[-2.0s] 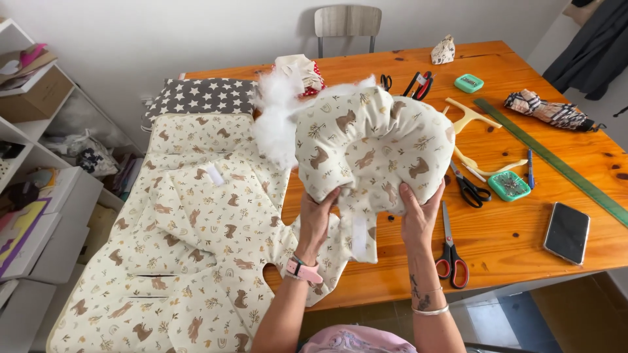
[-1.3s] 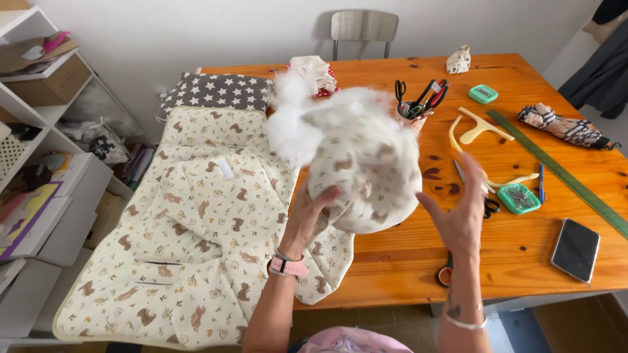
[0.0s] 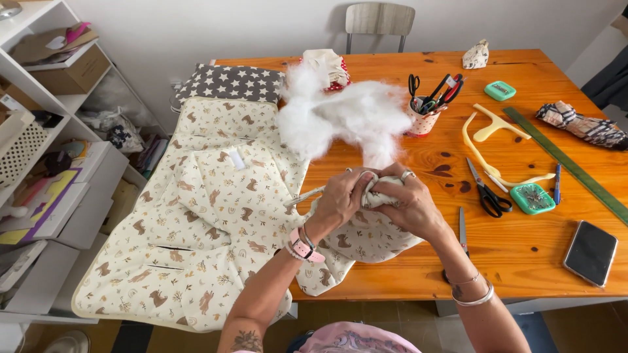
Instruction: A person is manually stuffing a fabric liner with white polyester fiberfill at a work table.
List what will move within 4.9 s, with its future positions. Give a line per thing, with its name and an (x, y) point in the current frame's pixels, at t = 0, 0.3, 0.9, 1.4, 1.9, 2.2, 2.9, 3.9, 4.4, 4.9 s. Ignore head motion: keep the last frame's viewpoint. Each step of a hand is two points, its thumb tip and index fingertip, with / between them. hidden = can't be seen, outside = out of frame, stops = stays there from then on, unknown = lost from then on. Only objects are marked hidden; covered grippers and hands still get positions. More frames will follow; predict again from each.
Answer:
round cream animal-print pillow: (369, 222) (367, 223) (372, 217) (372, 210) (372, 208) (374, 211) (357, 213) (373, 202) (371, 221) (375, 213)
left hand: (371, 176)/(377, 173) (379, 178)/(381, 179) (364, 198)/(384, 150) (390, 204)/(383, 170) (383, 193)/(366, 174) (393, 198)/(374, 179) (383, 206)/(375, 177) (379, 198)/(382, 163) (384, 210)/(387, 182) (386, 188)/(378, 188)
right hand: (370, 208)/(371, 190) (376, 215)/(370, 191) (381, 203)/(381, 172) (379, 181)/(375, 180) (382, 181)/(381, 175) (387, 179)/(385, 179) (370, 196)/(360, 188) (386, 179)/(401, 169) (373, 227)/(383, 207) (372, 221)/(376, 206)

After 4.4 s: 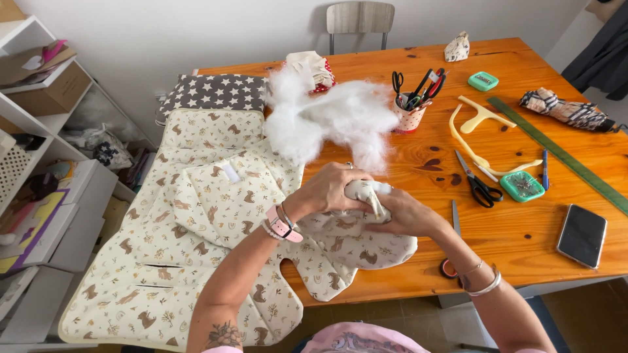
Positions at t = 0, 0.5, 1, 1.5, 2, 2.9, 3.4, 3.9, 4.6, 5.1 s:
round cream animal-print pillow: (361, 226) (366, 217) (372, 211) (366, 203) (366, 175) (374, 209) (372, 189) (402, 167) (415, 188) (466, 193)
left hand: (373, 213)/(375, 184) (374, 191)/(367, 191) (352, 165)/(359, 154) (346, 148)/(342, 161) (330, 176)/(308, 159) (380, 194)/(377, 167) (366, 162)/(345, 174) (377, 144)/(368, 137) (402, 138)/(411, 142) (357, 285)/(352, 237)
right hand: (364, 231)/(373, 211) (364, 224)/(367, 208) (375, 209)/(373, 194) (389, 201)/(378, 166) (403, 167)/(406, 133) (376, 198)/(353, 176) (410, 202)/(413, 131) (423, 190)/(443, 176) (466, 190)/(485, 165) (507, 194)/(520, 196)

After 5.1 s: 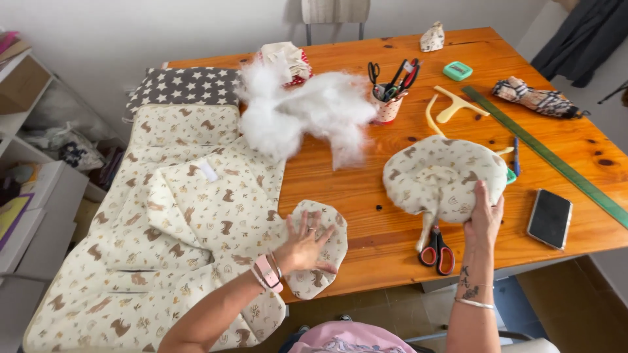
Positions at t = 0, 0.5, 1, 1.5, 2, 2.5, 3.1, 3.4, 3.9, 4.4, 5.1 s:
round cream animal-print pillow: (444, 179) (433, 164) stops
winged cream animal-print fabric liner: (235, 222) (237, 233) (243, 222) (159, 188) (174, 214) (183, 210) (183, 210) (188, 213) stops
large pile of white fiberfill: (304, 110) (304, 110) (296, 102) (312, 78) (303, 82) (296, 99) (296, 108) stops
handful of white fiberfill: hidden hidden hidden hidden (329, 127) (335, 169) (430, 173) (353, 212) (354, 198) (270, 199) (268, 191)
left hand: (340, 277)/(334, 229) (308, 213)/(297, 206) (184, 195)/(164, 196) (85, 96)/(68, 95) (235, 150)/(221, 125) (295, 156)/(319, 119) (312, 140)/(332, 117) (298, 211)/(295, 202) (298, 210)/(294, 205) (265, 223)/(271, 213) (256, 193)/(252, 173)
right hand: (482, 179)/(494, 180) (321, 205)/(317, 190) (277, 140)/(267, 134) (280, 139)/(282, 114) (318, 139)/(322, 104) (330, 167)/(325, 155) (436, 165)/(452, 147) (340, 150)/(357, 127) (300, 199)/(317, 172) (278, 220)/(292, 192) (273, 196)/(277, 183)

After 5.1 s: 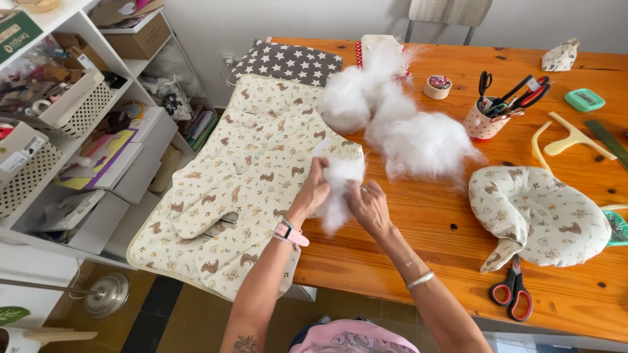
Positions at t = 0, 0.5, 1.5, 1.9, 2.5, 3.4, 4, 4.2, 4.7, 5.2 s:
winged cream animal-print fabric liner: (263, 188) (267, 192) (266, 198) (262, 197) (277, 188) (291, 177) (291, 177) (291, 177) (285, 178) (282, 180)
large pile of white fiberfill: (391, 113) (391, 113) (391, 113) (391, 113) (391, 113) (390, 99) stops
handful of white fiberfill: (430, 145) (430, 145) (430, 145) (430, 145) (430, 145) (441, 137) (524, 167) (536, 194) (384, 185) (369, 186)
left hand: (329, 188)/(330, 168) (339, 192)/(334, 173) (385, 173)/(391, 167) (383, 164)/(378, 165) (375, 144)/(375, 146) (403, 159)/(437, 115) (412, 149)/(415, 144) (424, 150)/(430, 108) (387, 199)/(382, 178) (375, 169)/(375, 172)
right hand: (343, 195)/(350, 183) (347, 191)/(353, 197) (338, 212)/(343, 201) (361, 204)/(370, 184) (344, 225)/(345, 210) (437, 151)/(440, 134) (529, 159)/(538, 157) (469, 182)/(476, 176) (372, 217)/(396, 186) (371, 211)/(370, 209)

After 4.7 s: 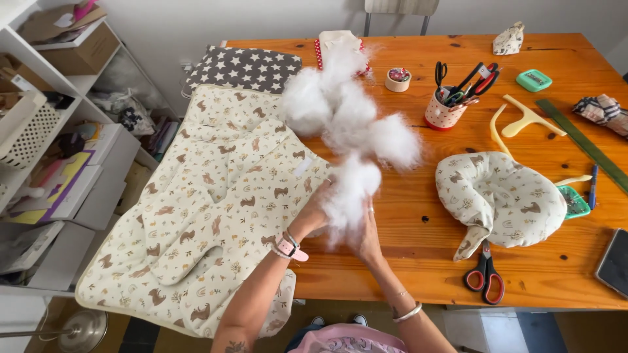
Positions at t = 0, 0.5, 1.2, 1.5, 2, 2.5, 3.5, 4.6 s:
winged cream animal-print fabric liner: (240, 204) (234, 211) (253, 216) (260, 216) (262, 212) (265, 213) (250, 217) (252, 221)
handful of white fiberfill: (348, 196) (336, 196) (371, 185) (375, 181) hidden hidden hidden hidden
left hand: (353, 211)/(346, 190) (334, 185)/(335, 187) (356, 194)/(355, 198) (355, 185)/(355, 189) (366, 198)/(364, 205) (363, 200)/(360, 190) (349, 167)/(352, 173) (355, 214)/(355, 209)
right hand: (340, 231)/(360, 196) (341, 222)/(339, 219) (350, 209)/(349, 210) (356, 199)/(354, 203) (349, 205)/(345, 191) (367, 183)/(385, 169) (342, 215)/(343, 213) (367, 164)/(368, 141)

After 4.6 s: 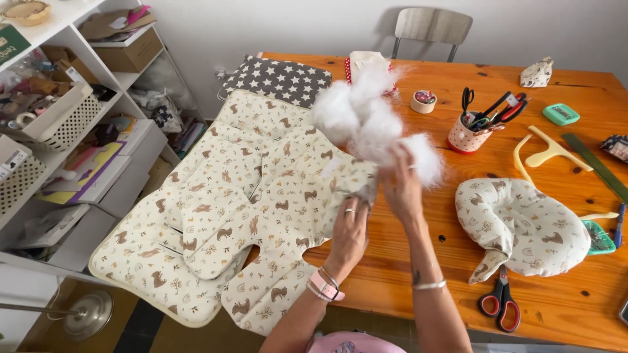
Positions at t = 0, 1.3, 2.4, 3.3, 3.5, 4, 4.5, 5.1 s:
winged cream animal-print fabric liner: (269, 211) (271, 212) (274, 211) (270, 223) (271, 219) (282, 225) (288, 226) (315, 253)
handful of white fiberfill: (420, 160) (421, 230) (385, 203) hidden hidden hidden hidden hidden
left hand: (366, 217)/(366, 212) (369, 212)/(364, 192) (373, 186)/(375, 193) (388, 204)/(381, 212) (374, 195)/(378, 197) (381, 237)/(370, 196) (374, 247)/(389, 212) (294, 240)/(281, 241)
right hand: (381, 170)/(385, 148) (418, 234)/(422, 215) (358, 222)/(359, 218) (352, 239)/(355, 230) (367, 221)/(366, 214) (379, 204)/(373, 210) (412, 207)/(411, 198) (400, 242)/(398, 229)

